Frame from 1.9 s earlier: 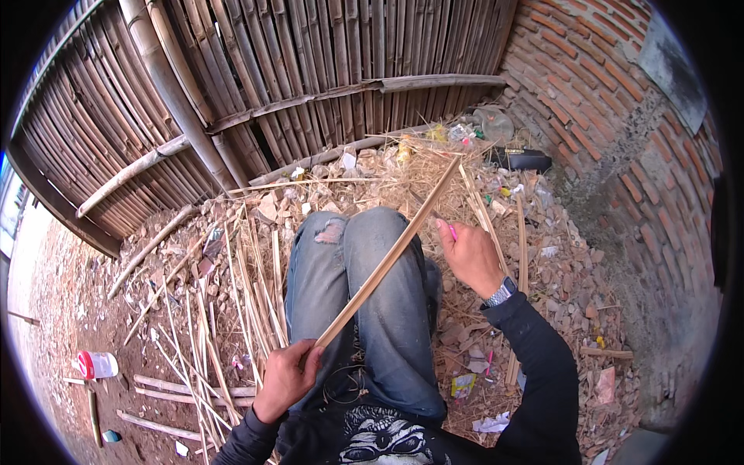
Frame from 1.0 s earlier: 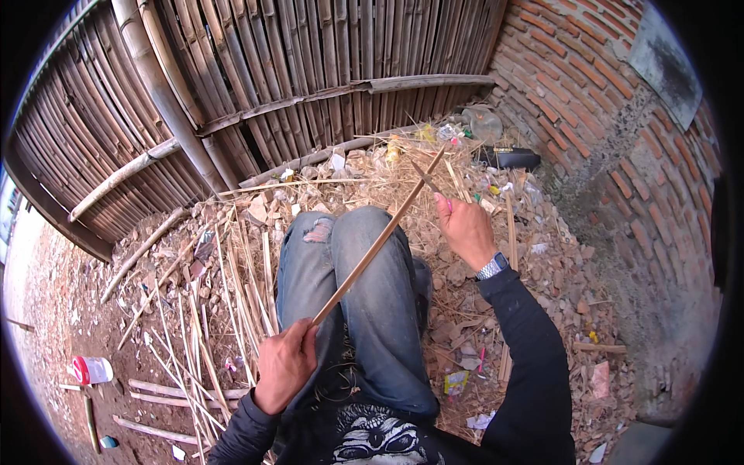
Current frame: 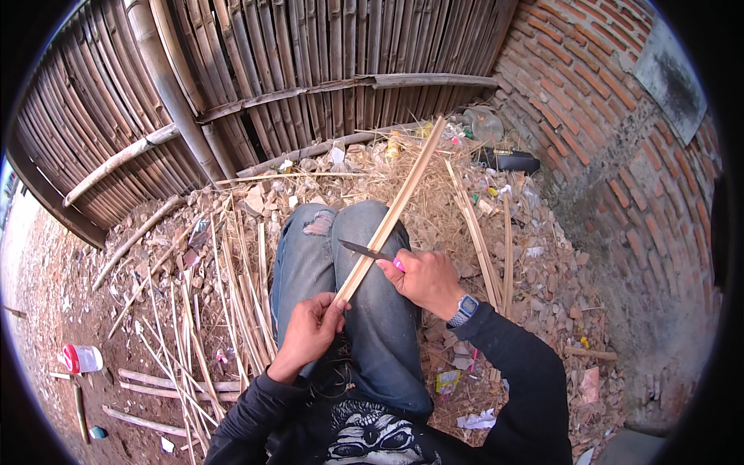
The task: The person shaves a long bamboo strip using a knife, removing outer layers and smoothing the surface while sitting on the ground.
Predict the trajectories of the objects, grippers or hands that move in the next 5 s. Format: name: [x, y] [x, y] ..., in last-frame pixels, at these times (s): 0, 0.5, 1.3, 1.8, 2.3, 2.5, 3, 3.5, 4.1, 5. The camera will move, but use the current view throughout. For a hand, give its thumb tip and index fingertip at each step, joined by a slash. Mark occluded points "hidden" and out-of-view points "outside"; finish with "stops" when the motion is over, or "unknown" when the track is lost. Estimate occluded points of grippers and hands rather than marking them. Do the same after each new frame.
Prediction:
long flat bamboo strip: [386, 227] [359, 264] [365, 265] [381, 235] [368, 272] [373, 250] [358, 281] [352, 279] [348, 282] [346, 286]
knife with pink handle: [388, 258] [436, 191] [444, 160] [392, 252] [472, 161] [425, 204] [461, 169] [429, 199] [399, 231] [427, 182]
left hand: [344, 300]/[348, 310] [308, 350]/[314, 359] [306, 362]/[316, 371] [341, 325]/[344, 331] [312, 369]/[316, 376] [322, 339]/[326, 343] [296, 377]/[299, 383] [288, 370]/[292, 376] [288, 375]/[292, 382] [283, 381]/[289, 391]
right hand: [379, 267]/[407, 275] [428, 193]/[448, 207] [442, 161]/[449, 186] [384, 262]/[410, 264] [468, 158]/[472, 183] [419, 202]/[432, 224] [456, 164]/[465, 191] [409, 205]/[418, 213] [395, 233]/[416, 245] [423, 182]/[432, 202]

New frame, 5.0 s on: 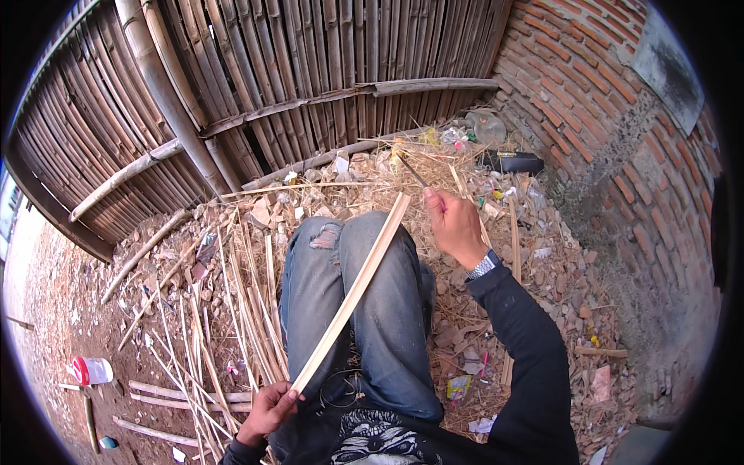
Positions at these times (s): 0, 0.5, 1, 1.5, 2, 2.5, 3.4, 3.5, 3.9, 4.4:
long flat bamboo strip: [353, 296] [359, 292] [357, 295] [350, 317] [353, 314] [354, 315] [356, 304] [356, 307] stops
knife with pink handle: [430, 191] [369, 313] [375, 297] [488, 160] [432, 201] [429, 196] [424, 175] [422, 182] [438, 197] [424, 190]
left hand: [294, 393]/[300, 401] [327, 360]/[333, 370] [330, 349]/[336, 360] [301, 396]/[302, 405] [308, 390]/[313, 400] [310, 382]/[311, 395] [317, 375]/[312, 380] [320, 376]/[314, 382] [318, 382]/[314, 388] [322, 375]/[315, 381]
right hand: [426, 191]/[436, 210] [365, 322]/[394, 316] [365, 302]/[397, 294] [480, 151]/[489, 174] [412, 200]/[433, 214] [428, 195]/[435, 215] [426, 175]/[435, 197] [422, 181]/[429, 204] [438, 192]/[449, 220] [430, 189]/[444, 215]

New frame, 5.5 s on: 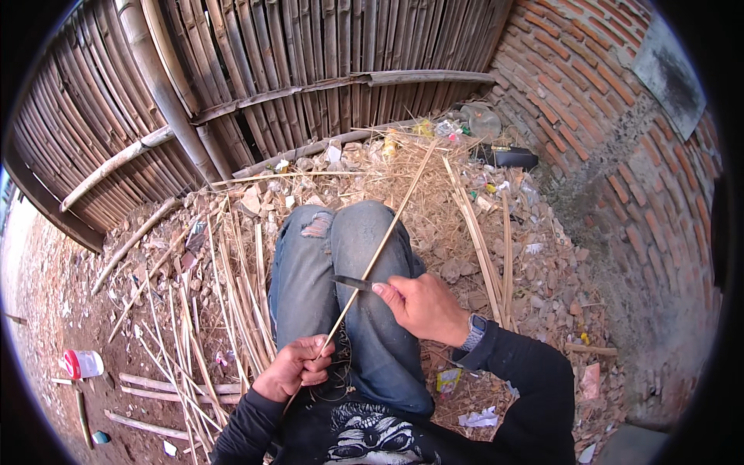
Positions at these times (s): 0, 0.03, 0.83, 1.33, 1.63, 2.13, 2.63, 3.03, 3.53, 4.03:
long flat bamboo strip: [364, 277] [363, 277] [369, 275] [370, 275] [374, 276] [374, 271] [374, 275] [371, 271] [368, 275] [316, 261]
knife with pink handle: [377, 287] [383, 267] [456, 172] [432, 196] [430, 211] [441, 179] [447, 173] [437, 178] [440, 161] [390, 286]
left hand: [324, 344]/[322, 355] [323, 344]/[322, 355] [317, 344]/[320, 361] [318, 344]/[321, 360] [321, 349]/[323, 364] [323, 341]/[326, 357] [326, 342]/[327, 357] [322, 344]/[322, 357] [322, 347]/[321, 358] [296, 329]/[301, 339]
right hand: [380, 287]/[400, 300] [391, 266]/[408, 281] [455, 175]/[461, 206] [436, 198]/[442, 228] [436, 208]/[444, 237] [439, 183]/[444, 208] [441, 180]/[450, 210] [434, 184]/[439, 208] [432, 171]/[439, 199] [399, 274]/[409, 305]

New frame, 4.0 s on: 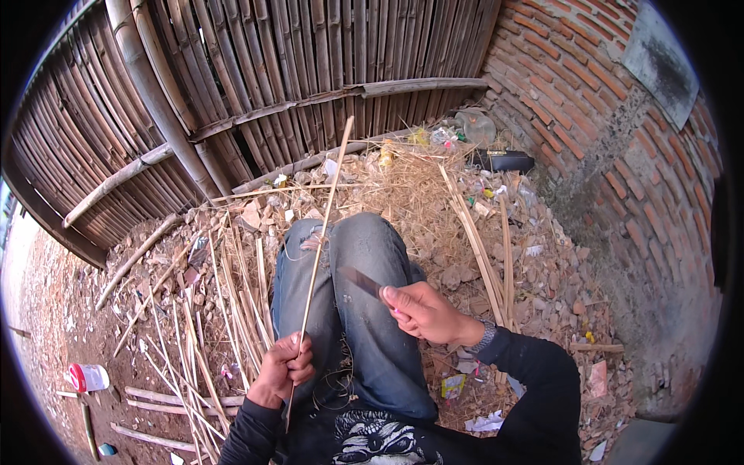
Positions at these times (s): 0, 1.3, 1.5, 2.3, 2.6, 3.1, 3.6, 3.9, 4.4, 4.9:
long flat bamboo strip: [314, 273] [385, 270] [380, 250] [384, 252] [382, 254] [379, 257] [386, 247] [387, 251] [376, 257] [364, 263]
knife with pink handle: [385, 295] [472, 206] [429, 239] [392, 262] [391, 266] [401, 245] [426, 228] [429, 223] [383, 276] [383, 271]
left hand: [296, 339]/[302, 349] [299, 325]/[303, 323] [334, 323]/[341, 308] [339, 325]/[334, 311] [339, 324]/[335, 309] [325, 335]/[327, 317] [325, 338]/[332, 313] [324, 342]/[332, 318] [306, 353]/[310, 333] [281, 366]/[282, 353]
right hand: [393, 283]/[404, 312] [469, 222]/[469, 206] [421, 255]/[426, 241] [388, 269]/[412, 269] [385, 276]/[411, 271] [395, 262]/[418, 260] [407, 248]/[425, 251] [411, 241]/[426, 246] [384, 269]/[405, 265] [385, 273]/[408, 268]

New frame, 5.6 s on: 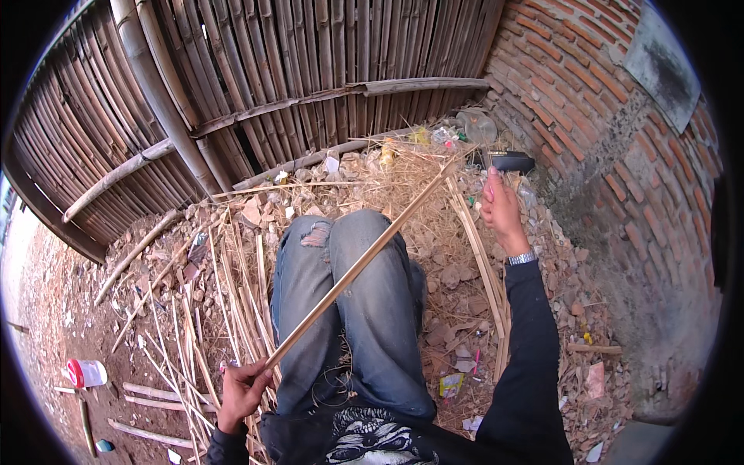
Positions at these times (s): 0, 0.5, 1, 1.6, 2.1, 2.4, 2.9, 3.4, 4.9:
long flat bamboo strip: [359, 265] [354, 269] [347, 278] [359, 282] [355, 291] [353, 292] [368, 282] [365, 288] [354, 290]
knife with pink handle: [491, 171] [459, 194] [443, 188] [384, 281] [430, 209] [445, 193] [412, 247] [376, 305] [436, 211]
left hand: [268, 371]/[271, 363] [268, 371]/[270, 359] [275, 376]/[273, 367] [335, 334]/[333, 319] [331, 345]/[331, 328] [326, 348]/[324, 330] [338, 344]/[340, 320] stops
right hand: [495, 169]/[491, 199] [471, 188]/[469, 229] [414, 201]/[415, 202] [384, 275]/[408, 280] [410, 228]/[429, 241] [428, 207]/[444, 225] [400, 263]/[424, 271] [381, 292]/[408, 290] [421, 219]/[440, 232]

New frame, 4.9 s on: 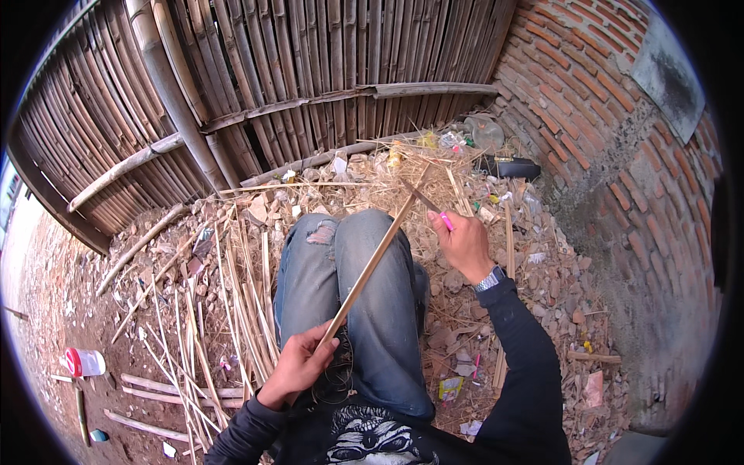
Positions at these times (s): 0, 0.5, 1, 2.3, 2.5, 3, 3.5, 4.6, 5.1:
long flat bamboo strip: [357, 288] [355, 290] [357, 290] [352, 299] [353, 296] [354, 297] [352, 298] [367, 259] [358, 276]
knife with pink handle: [439, 213] [422, 228] [427, 186] [425, 194] [430, 208] [422, 232] [403, 224] [368, 303] [456, 180]
left hand: [337, 342]/[343, 322] [337, 342]/[346, 328] [335, 348]/[343, 334] [334, 346]/[349, 338] [333, 342]/[351, 337] [333, 341]/[351, 346] [338, 339]/[350, 336] [340, 317]/[339, 310] [308, 357]/[310, 349]
right hand: [425, 220]/[443, 234] [413, 234]/[434, 246] [419, 191]/[440, 204] [404, 211]/[427, 206] [422, 208]/[429, 218] [417, 238]/[433, 246] [383, 248]/[414, 248] [368, 303]/[395, 308] [447, 183]/[460, 205]

